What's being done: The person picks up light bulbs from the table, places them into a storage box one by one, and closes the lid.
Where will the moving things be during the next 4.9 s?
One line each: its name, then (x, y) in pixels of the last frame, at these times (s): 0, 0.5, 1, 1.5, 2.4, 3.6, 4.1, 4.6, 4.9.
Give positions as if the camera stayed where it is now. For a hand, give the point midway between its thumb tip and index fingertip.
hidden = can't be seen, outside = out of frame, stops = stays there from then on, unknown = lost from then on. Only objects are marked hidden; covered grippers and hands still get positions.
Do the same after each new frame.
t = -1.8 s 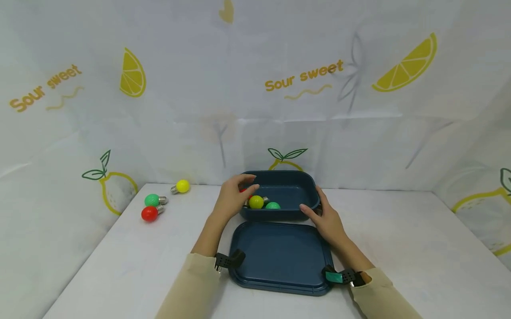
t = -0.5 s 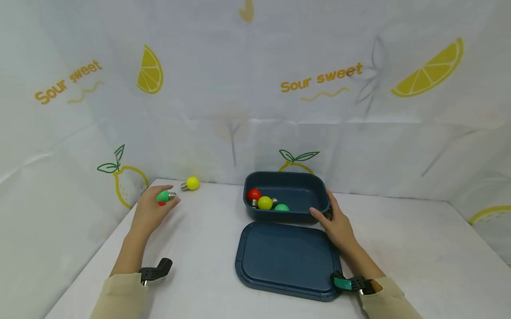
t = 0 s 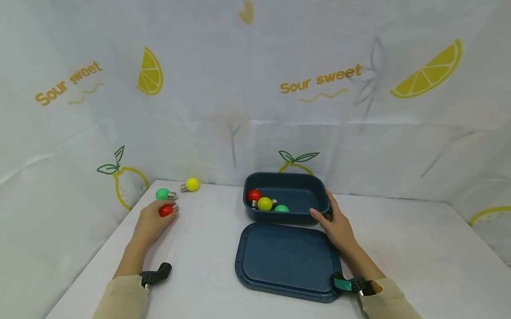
red light bulb: (167, 210) (169, 210) (183, 206) (212, 195) (264, 188) (272, 189) stops
left hand: (179, 207) (182, 209) (196, 205) (229, 195) (277, 192) (283, 193) (284, 192) stops

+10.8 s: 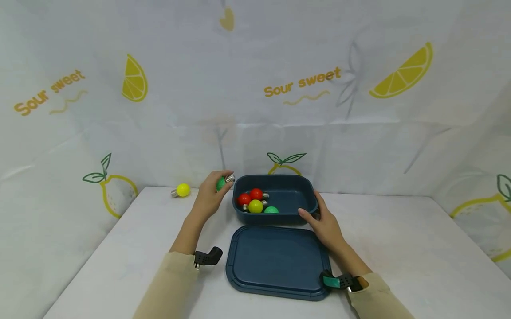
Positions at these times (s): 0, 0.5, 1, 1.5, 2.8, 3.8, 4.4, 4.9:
green light bulb: (223, 183) (250, 186) (266, 186) (273, 191) (272, 197) (268, 198) stops
left hand: (238, 178) (266, 183) (283, 186) (289, 190) (287, 200) (250, 179) (217, 179) (192, 185)

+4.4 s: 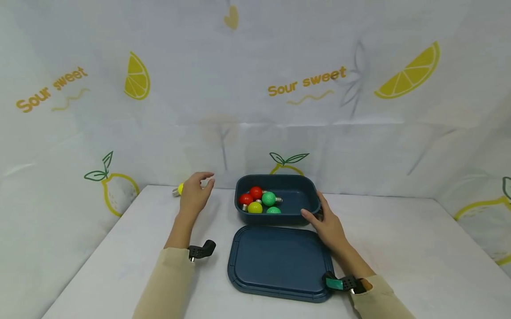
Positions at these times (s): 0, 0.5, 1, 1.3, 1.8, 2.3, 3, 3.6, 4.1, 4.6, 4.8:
yellow light bulb: (180, 189) (180, 189) (185, 191) (185, 193) (184, 197) (188, 199) (190, 200) (190, 196) (195, 189) (214, 183) (219, 185)
left hand: (219, 178) (194, 184) (193, 191) (193, 191) (196, 195) (199, 196) (202, 198) (204, 193) (209, 185) (229, 181) (234, 182)

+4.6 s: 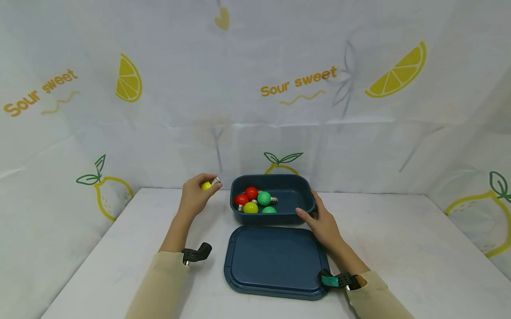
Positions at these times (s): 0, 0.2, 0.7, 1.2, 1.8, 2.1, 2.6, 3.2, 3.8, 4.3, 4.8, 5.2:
yellow light bulb: (208, 184) (214, 186) (230, 186) (243, 183) (259, 192) (262, 194) (264, 199) (264, 203) (262, 204) stops
left hand: (224, 182) (229, 183) (244, 183) (260, 180) (276, 190) (280, 193) (280, 197) (278, 199) (276, 198) stops

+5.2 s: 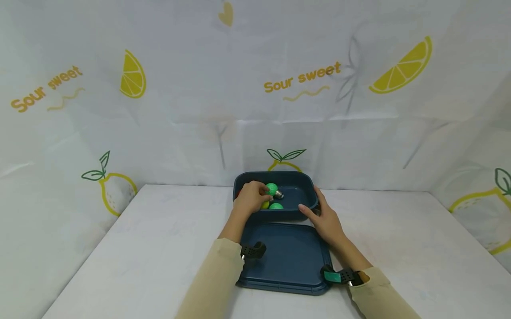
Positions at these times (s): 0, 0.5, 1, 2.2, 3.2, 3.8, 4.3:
dark blue box lid: (279, 257) (279, 257) (279, 257) (280, 255) (281, 214) (278, 173) (277, 187)
left hand: (277, 194) (265, 180) (229, 209) (242, 252) (227, 202) (237, 177) (251, 187)
right hand: (315, 196) (322, 191) (333, 214) (329, 254) (345, 201) (331, 171) (316, 182)

